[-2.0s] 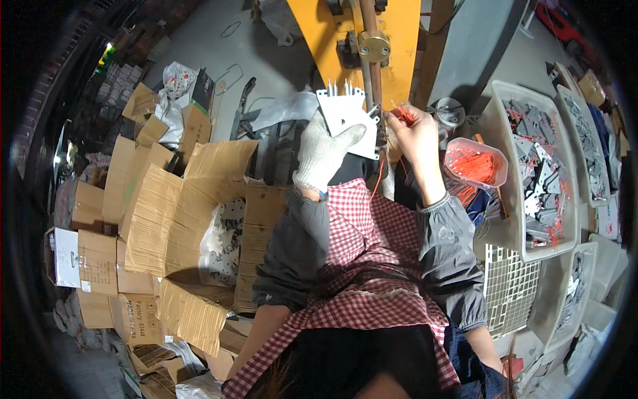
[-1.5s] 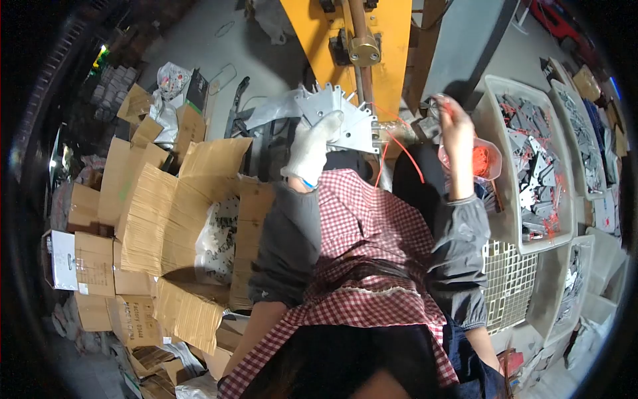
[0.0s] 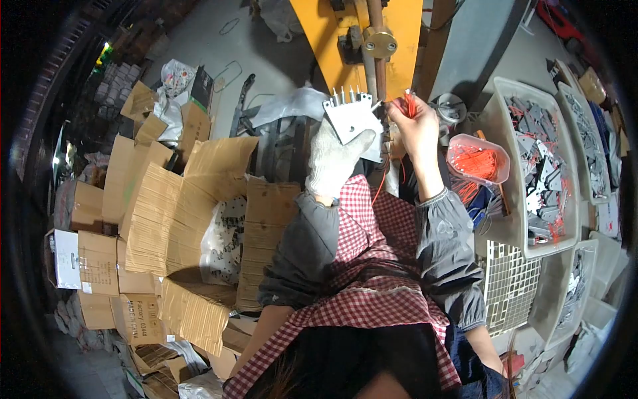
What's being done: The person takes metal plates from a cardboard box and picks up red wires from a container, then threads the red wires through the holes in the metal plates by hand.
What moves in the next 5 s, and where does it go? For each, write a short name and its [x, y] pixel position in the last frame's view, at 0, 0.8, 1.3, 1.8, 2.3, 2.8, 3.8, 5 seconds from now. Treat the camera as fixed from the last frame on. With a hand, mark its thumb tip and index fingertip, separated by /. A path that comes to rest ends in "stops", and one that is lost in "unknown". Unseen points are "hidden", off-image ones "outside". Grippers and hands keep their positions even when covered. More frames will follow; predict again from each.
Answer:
bunch of grey metal plates: [353, 121] [354, 123] [349, 128] [352, 118] [351, 126] [352, 118] [356, 122] [360, 136]
left hand: [371, 133]/[359, 111] [368, 131]/[359, 110] [356, 126]/[352, 108] [362, 119]/[356, 108] [354, 114]/[359, 108] [362, 125]/[355, 113] [368, 124]/[363, 113] [361, 135]/[350, 106]
right hand: [390, 107]/[397, 106] [389, 111]/[395, 108] [408, 108]/[411, 98] [391, 110]/[397, 105] [390, 111]/[397, 107] [412, 104]/[414, 97] [391, 111]/[397, 110] [400, 104]/[409, 104]

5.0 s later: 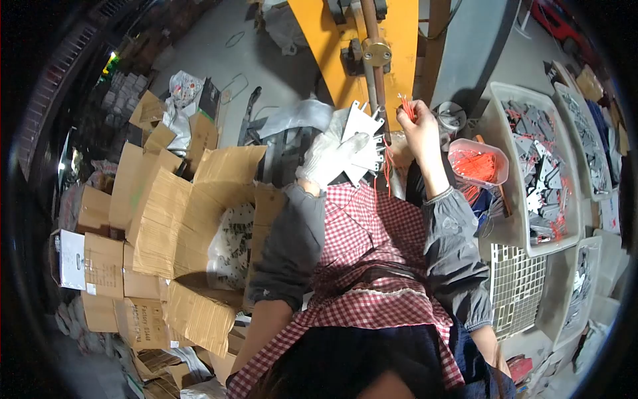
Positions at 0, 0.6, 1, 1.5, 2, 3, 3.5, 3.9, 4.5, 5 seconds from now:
bunch of grey metal plates: [362, 140] [357, 139] [377, 150] [375, 156] [375, 160] [360, 136] [358, 137] [358, 137] [351, 141] [356, 134]
bundle of red wires: [408, 110] [406, 110] [403, 119] [420, 154] [480, 161] [411, 111] [406, 116] [404, 116] [402, 117] [411, 107]
left hand: [363, 139]/[353, 113] [354, 136]/[354, 121] [360, 139]/[373, 127] [350, 140]/[375, 133] [341, 145]/[377, 143] [364, 138]/[355, 130] [362, 136]/[356, 130] [361, 137]/[357, 131] [353, 132]/[358, 126] [361, 138]/[354, 125]
right hand: [399, 110]/[407, 110] [397, 111]/[400, 113] [397, 119]/[388, 114] [399, 160]/[404, 142] [441, 157]/[447, 149] [396, 115]/[402, 109] [393, 118]/[398, 113] [393, 118]/[398, 112] [395, 123]/[397, 113] [408, 109]/[410, 104]

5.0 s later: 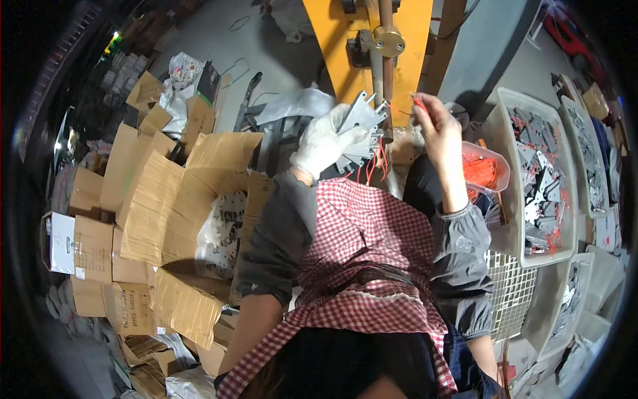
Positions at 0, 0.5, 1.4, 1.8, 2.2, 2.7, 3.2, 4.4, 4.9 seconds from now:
bunch of grey metal plates: [360, 128] [368, 137] [366, 140] [366, 140] [365, 142] [368, 139] [368, 152] [554, 189] hidden
bundle of red wires: [421, 105] [416, 109] [407, 108] [402, 107] [420, 114] [431, 115] [462, 134] [549, 217] [444, 141]
left hand: [365, 133]/[359, 118] [373, 140]/[369, 128] [368, 140]/[367, 130] [373, 137]/[373, 130] [369, 137]/[374, 129] [372, 138]/[365, 125] [379, 139]/[382, 130] [486, 202]/[486, 199] [425, 154]/[437, 146]
right hand: [418, 107]/[419, 101] [403, 110]/[408, 112] [396, 113]/[404, 115] [395, 114]/[402, 114] [409, 120]/[417, 123] [418, 116]/[419, 113] [440, 138]/[442, 134] [546, 207]/[543, 207] [437, 153]/[428, 150]

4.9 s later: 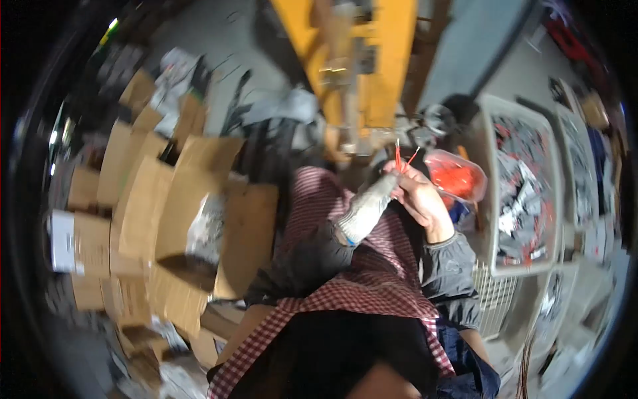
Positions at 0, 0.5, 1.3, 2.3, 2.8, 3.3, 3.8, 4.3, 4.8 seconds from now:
bunch of grey metal plates: hidden hidden hidden [231, 199] [236, 197] [200, 204] [258, 222] [342, 237] [387, 205]
bundle of red wires: [401, 164] [322, 208] [332, 206] [329, 203] [320, 203] [219, 180] [348, 237] [364, 248] [409, 205]
left hand: [381, 175]/[394, 167] [180, 221]/[177, 215] [220, 200]/[218, 201] [227, 169]/[228, 168] [230, 199]/[227, 198] [182, 208]/[203, 187] [241, 213]/[263, 198] [342, 208]/[357, 219] [363, 192]/[379, 172]
right hand: [393, 175]/[383, 172] [321, 204]/[320, 212] [327, 213]/[327, 213] [327, 213]/[326, 210] [317, 212]/[315, 211] [210, 191]/[213, 180] [346, 222]/[347, 220] [374, 257]/[344, 229] [382, 225]/[398, 186]

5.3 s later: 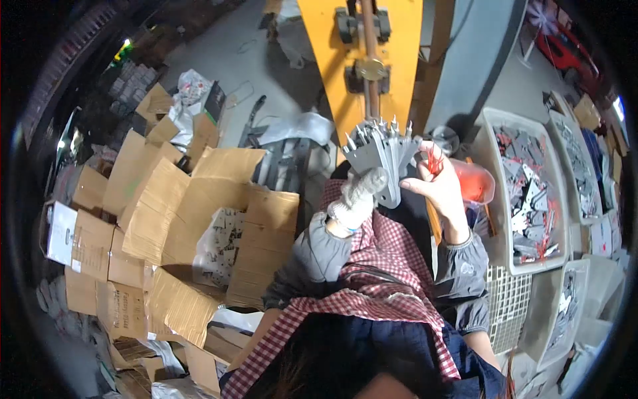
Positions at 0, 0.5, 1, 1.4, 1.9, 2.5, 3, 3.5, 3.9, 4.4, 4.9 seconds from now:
bunch of grey metal plates: [381, 158] [314, 147] [337, 129] [339, 129] [338, 127] [341, 139] [341, 137] [338, 128] [344, 131] stops
bundle of red wires: [433, 163] [401, 130] [401, 127] [393, 125] [393, 124] [396, 129] [391, 124] [393, 118] [401, 123] stops
left hand: [377, 173]/[383, 149] [325, 157]/[323, 140] [353, 142]/[351, 129] [356, 141]/[352, 127] [347, 131]/[343, 124] [357, 152]/[352, 139] [359, 148]/[355, 136] [353, 133]/[350, 125] [351, 134]/[351, 128] [360, 132]/[358, 124] [357, 130]/[358, 124]
right hand: [398, 183]/[408, 148] [396, 135]/[395, 128] [388, 130]/[392, 130] [381, 127]/[387, 129] [385, 127]/[390, 128] [383, 129]/[389, 128] [381, 126]/[386, 129] [390, 122]/[396, 122] [396, 124]/[399, 124] [382, 124]/[388, 128] [384, 129]/[389, 130]

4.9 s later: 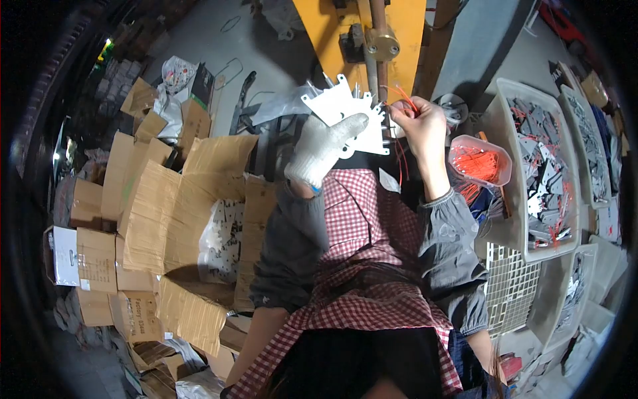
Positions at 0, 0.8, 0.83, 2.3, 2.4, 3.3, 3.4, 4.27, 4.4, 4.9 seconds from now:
bunch of grey metal plates: [346, 114] [341, 125] [342, 126] [356, 135] [380, 154] [341, 141] [339, 129] [339, 94] [337, 90] [350, 122]
bundle of red wires: [409, 104] [412, 102] [410, 102] hidden [430, 204] [417, 109] [417, 110] [401, 112] [399, 111] [425, 100]
left hand: [361, 117]/[361, 107] [358, 135]/[358, 122] [360, 136]/[360, 123] [356, 136]/[358, 125] [370, 157]/[374, 144] [354, 156]/[348, 140] [358, 141]/[349, 125] [372, 112]/[353, 104] [367, 110]/[340, 108] [364, 138]/[340, 118]
right hand: [394, 111]/[399, 110] [408, 103]/[412, 100] [405, 104]/[410, 101] [421, 191]/[423, 181] [410, 199]/[413, 190] [412, 115]/[413, 111] [407, 112]/[408, 111] [390, 112]/[398, 114] [390, 114]/[397, 115] [425, 104]/[423, 102]

